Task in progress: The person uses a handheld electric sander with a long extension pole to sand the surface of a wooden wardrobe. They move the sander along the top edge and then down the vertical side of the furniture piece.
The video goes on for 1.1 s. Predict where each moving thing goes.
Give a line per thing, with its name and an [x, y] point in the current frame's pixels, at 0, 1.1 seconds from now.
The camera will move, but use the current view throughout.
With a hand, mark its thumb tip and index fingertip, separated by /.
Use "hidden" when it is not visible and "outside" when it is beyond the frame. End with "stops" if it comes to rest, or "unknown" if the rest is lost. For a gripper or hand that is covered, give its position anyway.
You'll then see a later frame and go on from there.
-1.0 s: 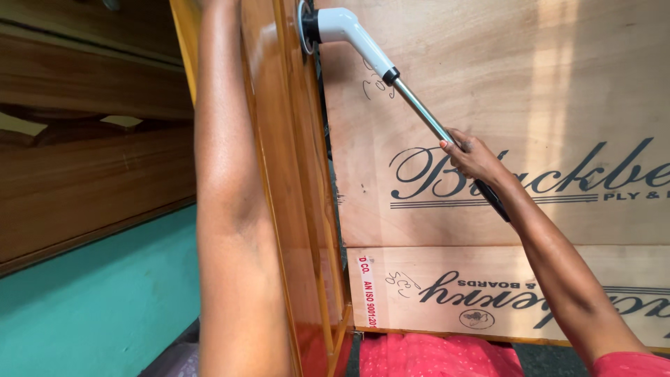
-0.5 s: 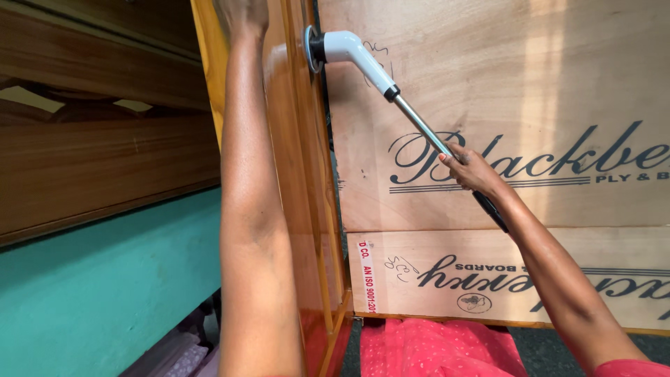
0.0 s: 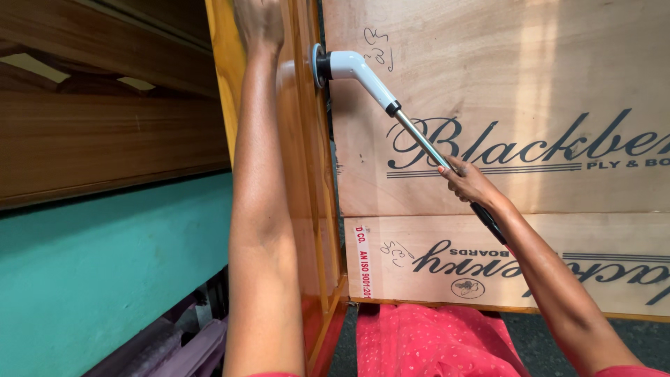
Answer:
white electric sander with long metal pole: [407, 125] [412, 182]
left hand: outside [290, 136]/[270, 108]
right hand: [439, 168]/[437, 156] [445, 222]/[445, 223]

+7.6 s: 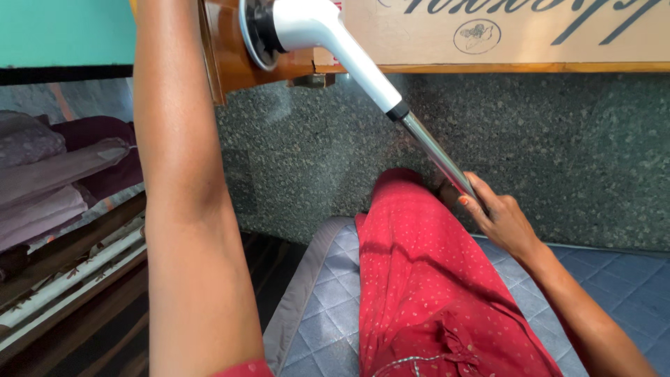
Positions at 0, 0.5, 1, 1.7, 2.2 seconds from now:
white electric sander with long metal pole: [415, 128] [425, 128] [428, 135] outside outside
right hand: [464, 201]/[465, 172] [474, 206]/[476, 177] [482, 218]/[487, 186] [579, 54]/outside outside

